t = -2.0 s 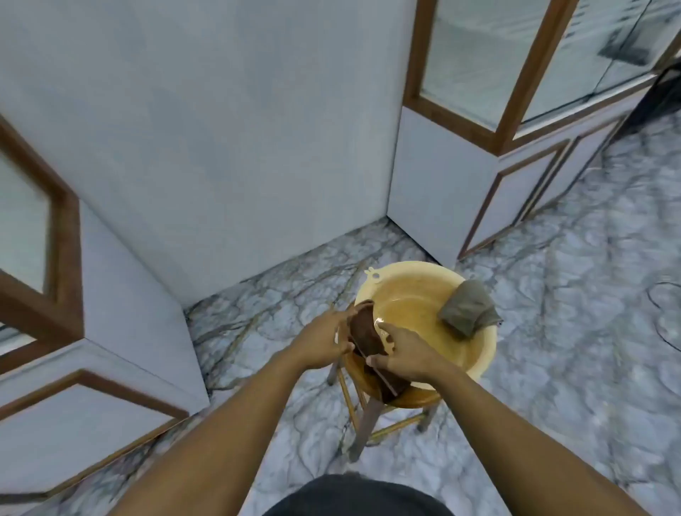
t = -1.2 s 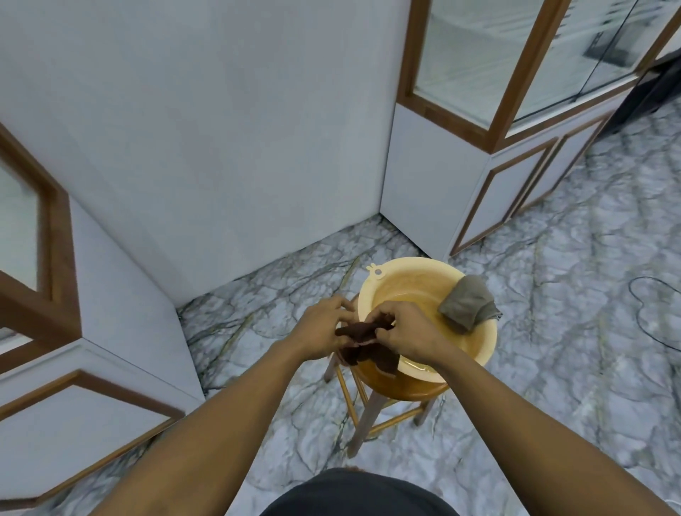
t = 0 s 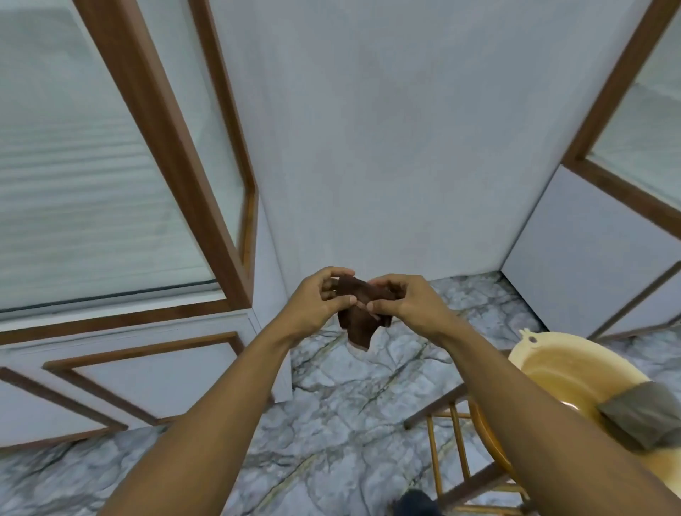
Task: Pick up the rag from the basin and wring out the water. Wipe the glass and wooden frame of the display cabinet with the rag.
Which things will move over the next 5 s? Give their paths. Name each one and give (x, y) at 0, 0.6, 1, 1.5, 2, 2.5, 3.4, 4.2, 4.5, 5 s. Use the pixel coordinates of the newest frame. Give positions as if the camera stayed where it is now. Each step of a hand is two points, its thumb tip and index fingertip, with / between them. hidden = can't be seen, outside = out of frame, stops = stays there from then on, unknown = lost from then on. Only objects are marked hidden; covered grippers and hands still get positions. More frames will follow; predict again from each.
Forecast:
dark brown rag: (361, 311) (339, 193) (311, 150) (237, 70) outside outside outside (158, 68) outside outside
left hand: (354, 298)/(354, 272) (335, 186)/(329, 170) (291, 141)/(283, 128) (240, 77)/(223, 77) outside outside outside (153, 23)/outside (154, 33)/outside outside
right hand: (368, 305)/(365, 291) (335, 183)/(333, 167) (305, 141)/(299, 131) (227, 65)/(213, 52) outside outside (135, 15)/outside (165, 93)/(148, 50) (144, 2)/outside outside

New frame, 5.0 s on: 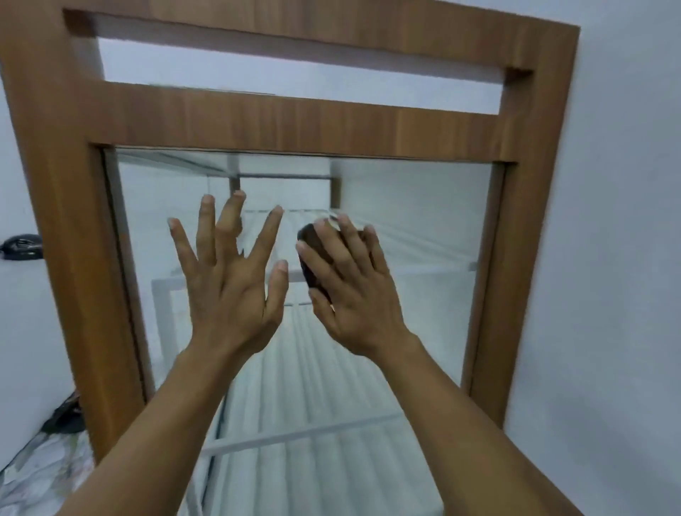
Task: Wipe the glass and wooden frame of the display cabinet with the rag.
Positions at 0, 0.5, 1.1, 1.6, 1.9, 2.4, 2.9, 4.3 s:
dark brown rag: (328, 259) (452, 256) (359, 324) (406, 347) (340, 360) (264, 333) outside (349, 505)
left hand: (282, 253)/(272, 205) (308, 264)/(298, 218) (327, 345)/(314, 298) (289, 394)/(280, 344) (258, 404)/(247, 352) (164, 439)/(142, 394) outside outside/(312, 489)
right hand: (319, 276)/(314, 230) (428, 273)/(443, 228) (350, 343)/(351, 304) (386, 357)/(409, 321) (323, 371)/(332, 331) (251, 352)/(270, 306) outside (338, 510)/(347, 492)

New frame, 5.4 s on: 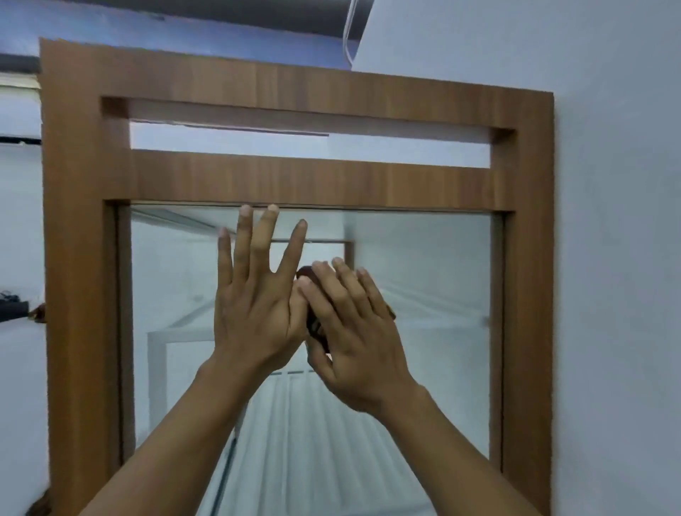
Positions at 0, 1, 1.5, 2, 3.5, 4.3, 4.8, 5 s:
dark brown rag: (330, 303) (84, 263) (65, 244) (33, 254) (174, 272) (188, 399) outside outside
left hand: (295, 275)/(296, 219) (73, 303)/(64, 236) (73, 269)/(98, 213) (71, 273)/(99, 215) (206, 282)/(208, 254) (206, 377)/(208, 350) (206, 468)/(207, 440) (203, 492)/(206, 460)
right hand: (319, 320)/(316, 266) (79, 273)/(101, 222) (65, 262)/(67, 201) (49, 266)/(26, 208) (188, 282)/(181, 252) (198, 406)/(191, 377) outside outside/(192, 503)

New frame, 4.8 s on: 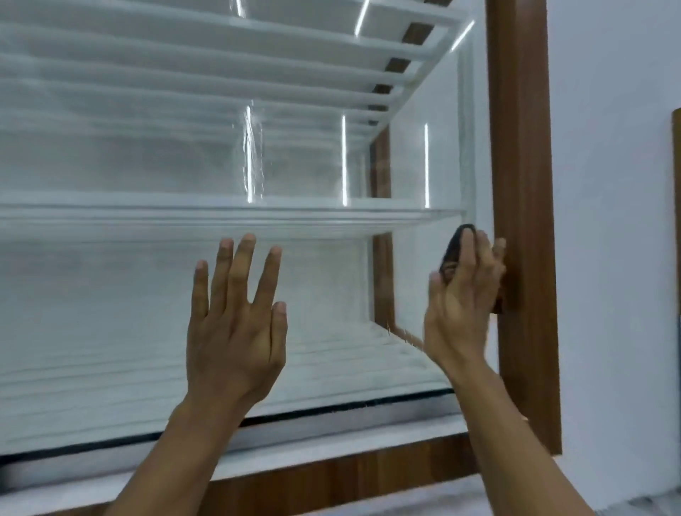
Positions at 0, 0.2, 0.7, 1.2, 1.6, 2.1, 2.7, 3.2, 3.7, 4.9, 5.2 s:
dark brown rag: (464, 266) (347, 347) (475, 367) (394, 241) outside outside outside (72, 101) (152, 362) (327, 372) (268, 325)
left hand: (275, 299)/(268, 245) (292, 331)/(283, 276) (332, 362)/(312, 302) (307, 254)/(300, 200) outside outside outside outside outside (100, 392)/(80, 312) (99, 391)/(80, 312)
right hand: (440, 272)/(471, 230) (328, 383)/(315, 333) (460, 385)/(479, 333) (368, 262)/(376, 206) outside outside outside (47, 133)/(19, 62) (129, 390)/(130, 333) (308, 393)/(314, 337) (243, 344)/(247, 287)

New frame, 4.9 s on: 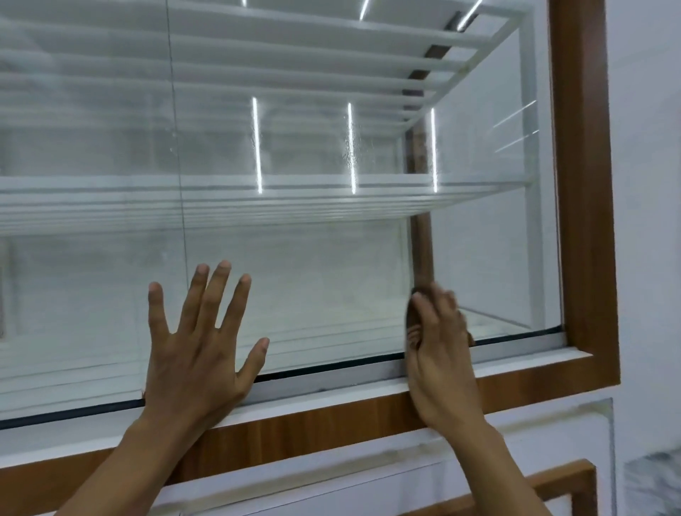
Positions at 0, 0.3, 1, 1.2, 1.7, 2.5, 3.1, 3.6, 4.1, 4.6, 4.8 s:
dark brown rag: (430, 319) (385, 281) (353, 172) (306, 29) outside outside outside outside (39, 242) outside (125, 375)
left hand: (260, 337)/(239, 274) (260, 335)/(239, 274) (247, 239)/(243, 182) (211, 78)/(211, 24) outside outside outside outside outside outside outside
right hand: (412, 338)/(419, 291) (362, 298)/(366, 250) (334, 194)/(334, 144) (284, 53)/outside outside outside outside outside (17, 256)/(27, 196) outside (108, 387)/(119, 331)

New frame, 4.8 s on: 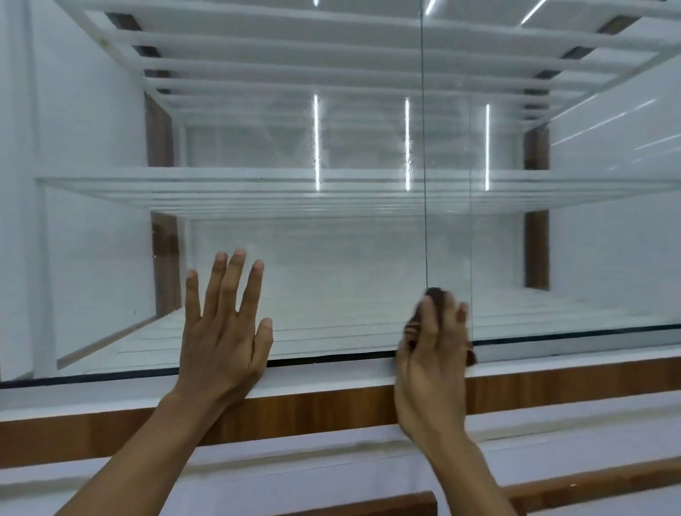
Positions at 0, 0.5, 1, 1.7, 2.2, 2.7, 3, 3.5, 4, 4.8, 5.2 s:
dark brown rag: (434, 328) (373, 40) outside outside outside outside outside (118, 106) (14, 251) (164, 355) (113, 365)
left hand: (263, 316)/(253, 259) (259, 80)/(257, 33) outside outside outside outside outside outside outside outside outside
right hand: (409, 338)/(432, 293) (356, 70)/(356, 5) outside outside outside outside (12, 33)/outside (88, 119)/(105, 64) outside (142, 371)/(148, 321) (88, 390)/(89, 338)

